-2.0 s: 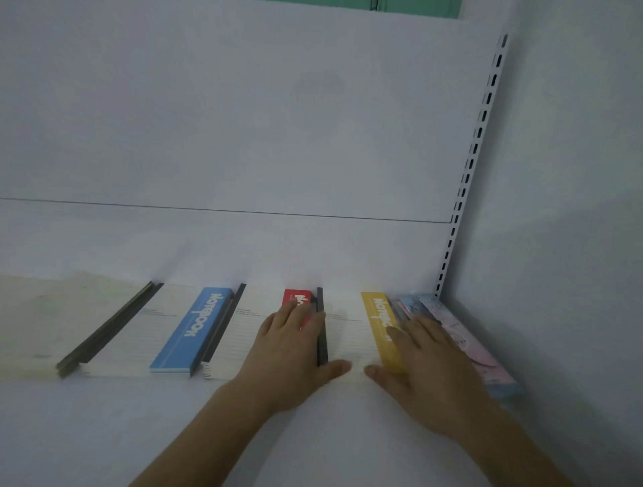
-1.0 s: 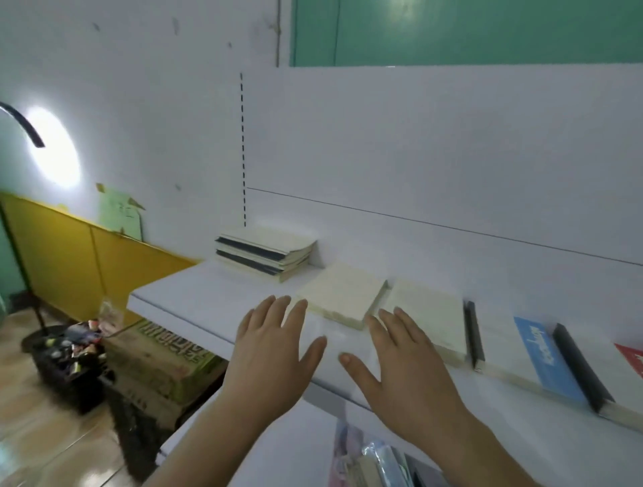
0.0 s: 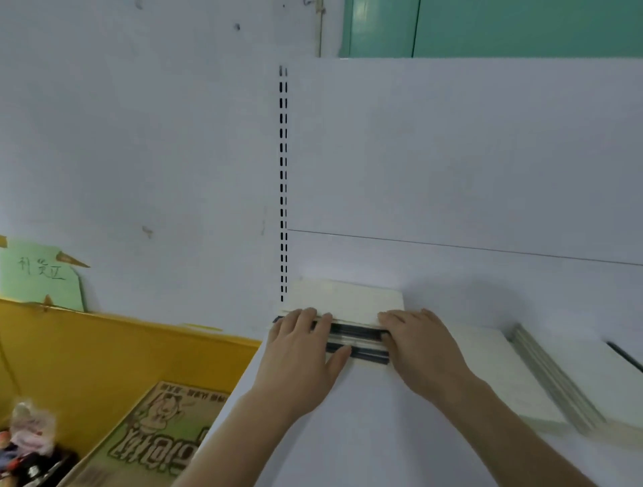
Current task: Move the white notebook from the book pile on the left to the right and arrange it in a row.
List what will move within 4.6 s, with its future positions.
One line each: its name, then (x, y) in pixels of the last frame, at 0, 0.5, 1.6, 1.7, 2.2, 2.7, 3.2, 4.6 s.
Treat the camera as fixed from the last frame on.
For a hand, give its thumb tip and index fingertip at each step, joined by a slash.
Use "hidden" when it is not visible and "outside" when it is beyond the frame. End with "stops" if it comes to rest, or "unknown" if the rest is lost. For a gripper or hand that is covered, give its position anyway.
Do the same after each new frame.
white patterned notebook: (342, 301) (353, 314) (306, 334) (327, 331) (409, 339) (491, 348) hidden hidden
white patterned notebook: hidden (287, 299) (391, 269) (359, 288) (419, 342) (514, 346) (493, 358) (492, 363)
left hand: (348, 339)/(330, 303) (343, 320)/(318, 277) (259, 315)/(266, 290) (281, 315)/(293, 290) (383, 337)/(386, 299) (466, 335)/(451, 306) (448, 342)/(442, 331) (441, 352)/(426, 320)
right hand: (385, 333)/(377, 326) (356, 366)/(357, 351) (417, 285)/(421, 306) (371, 322)/(375, 316) (425, 402)/(450, 353) (549, 385)/(571, 341) (529, 378)/(524, 365) (474, 357)/(463, 323)

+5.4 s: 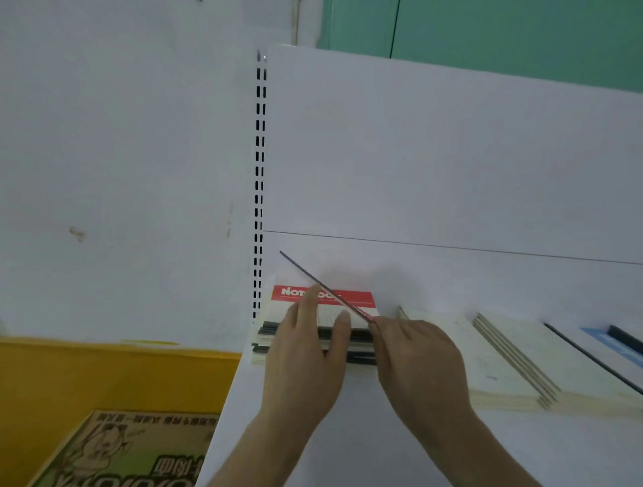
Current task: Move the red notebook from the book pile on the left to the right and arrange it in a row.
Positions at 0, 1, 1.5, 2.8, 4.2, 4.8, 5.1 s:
red-striped notebook: (330, 289) (277, 325) (318, 313) hidden hidden hidden hidden
red-striped notebook: (320, 306) (358, 270) (327, 307) outside outside outside outside
left hand: (349, 311)/(322, 281) (247, 338)/(242, 293) (302, 328)/(293, 289) outside outside outside outside
right hand: (377, 336)/(378, 334) (401, 288)/(405, 308) (318, 374)/(319, 344) outside outside outside outside

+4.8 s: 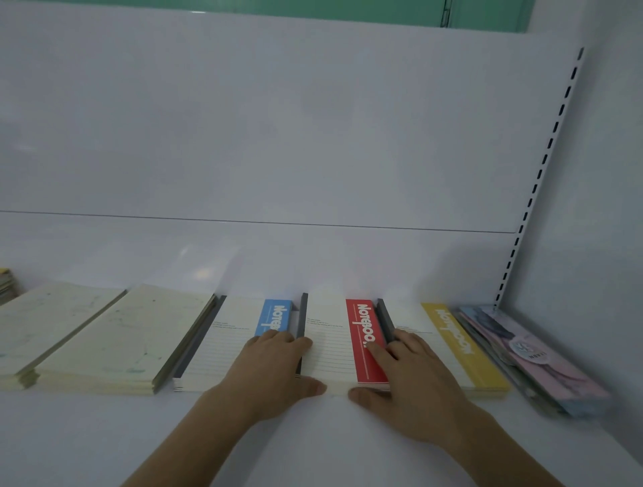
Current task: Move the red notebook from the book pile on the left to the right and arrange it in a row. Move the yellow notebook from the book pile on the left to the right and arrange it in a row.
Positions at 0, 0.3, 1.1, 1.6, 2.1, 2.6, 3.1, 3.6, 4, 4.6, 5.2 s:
yellow-striped notebook: (4, 272) (4, 272) (4, 272) (4, 272) (4, 272) outside outside outside outside outside hidden
left hand: (327, 378)/(310, 341) (327, 376)/(309, 336) (31, 411)/(44, 361) outside outside outside outside outside outside outside (78, 436)/(109, 373)
right hand: (351, 388)/(366, 333) (349, 387)/(369, 329) (35, 446)/(129, 344) outside outside outside outside outside outside outside outside

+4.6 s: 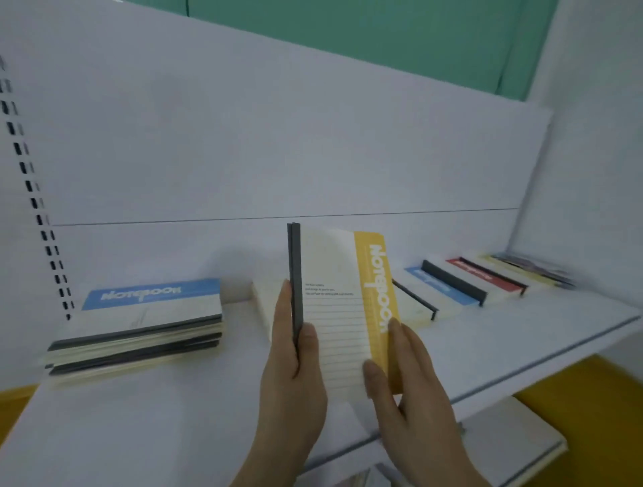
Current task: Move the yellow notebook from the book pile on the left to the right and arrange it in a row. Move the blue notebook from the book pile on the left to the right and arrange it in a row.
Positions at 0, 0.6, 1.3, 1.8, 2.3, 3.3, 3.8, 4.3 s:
yellow-striped notebook: (344, 311) outside (576, 256) (537, 262) (533, 264) (517, 270) (517, 270) hidden
left hand: (304, 324)/(290, 278) (529, 304)/(521, 278) (562, 289)/(535, 255) (535, 282)/(510, 281) (533, 286)/(509, 282) (533, 276)/(505, 266) (502, 327)/(454, 322) (346, 394)/(285, 368)
right hand: (364, 365)/(387, 311) (615, 364)/(612, 318) (585, 284)/(580, 271) (545, 279)/(530, 277) (554, 279)/(527, 272) (549, 286)/(521, 265) (550, 334)/(489, 294) (400, 387)/(344, 327)

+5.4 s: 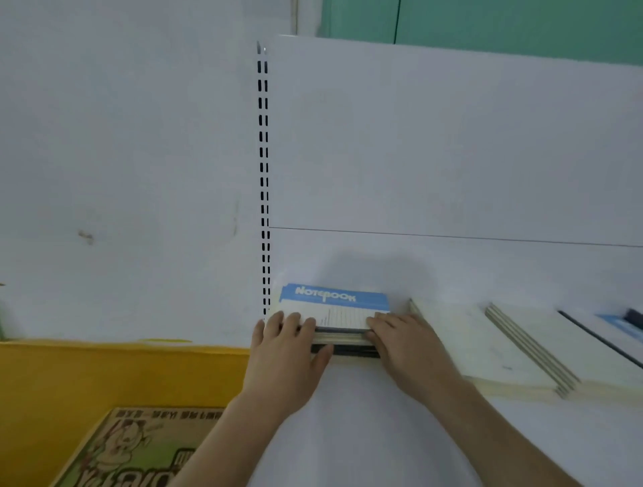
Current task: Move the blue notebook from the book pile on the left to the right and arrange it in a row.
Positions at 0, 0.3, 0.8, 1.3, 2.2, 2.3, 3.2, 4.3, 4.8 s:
blue-striped notebook: (332, 306) (338, 309) (351, 284) (294, 324) (321, 309) (335, 309) outside hidden hidden
blue-striped notebook: hidden hidden (296, 310) (356, 313) (355, 310) (369, 309) outside (628, 357) (607, 354)
left hand: (330, 341)/(313, 313) (337, 324)/(321, 299) (341, 300)/(334, 271) (243, 319)/(253, 302) (311, 322)/(309, 286) (325, 319)/(316, 279) outside outside/(635, 350) outside/(623, 353)
right hand: (373, 332)/(374, 335) (372, 329)/(379, 339) (362, 352)/(346, 327) (377, 346)/(372, 341) (359, 371)/(359, 337) (399, 356)/(413, 314) outside outside outside

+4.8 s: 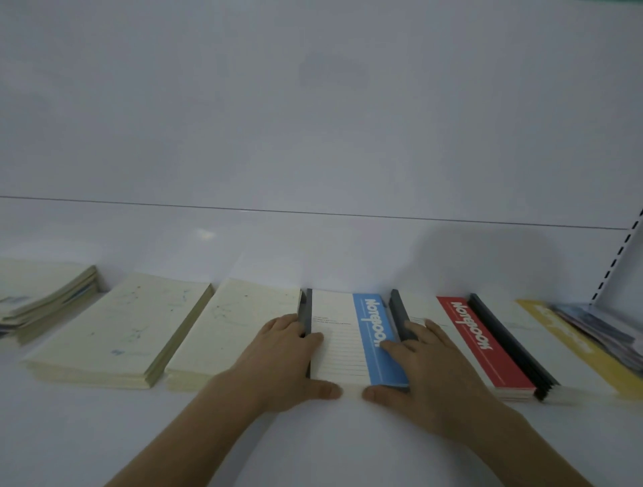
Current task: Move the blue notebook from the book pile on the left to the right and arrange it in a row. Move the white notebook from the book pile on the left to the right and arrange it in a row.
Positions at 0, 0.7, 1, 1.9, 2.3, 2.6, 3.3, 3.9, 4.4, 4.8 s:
blue-striped notebook: (352, 339) (343, 319) stops
white constellation notebook: (40, 284) (40, 284) (40, 284) (40, 284) (40, 284) (18, 287) outside outside outside outside
left hand: (342, 392)/(319, 339) (337, 358)/(313, 305) (228, 364)/(219, 338) outside outside outside outside outside outside outside
right hand: (364, 389)/(376, 333) (341, 376)/(354, 316) (239, 401)/(267, 335) outside outside outside outside outside outside outside

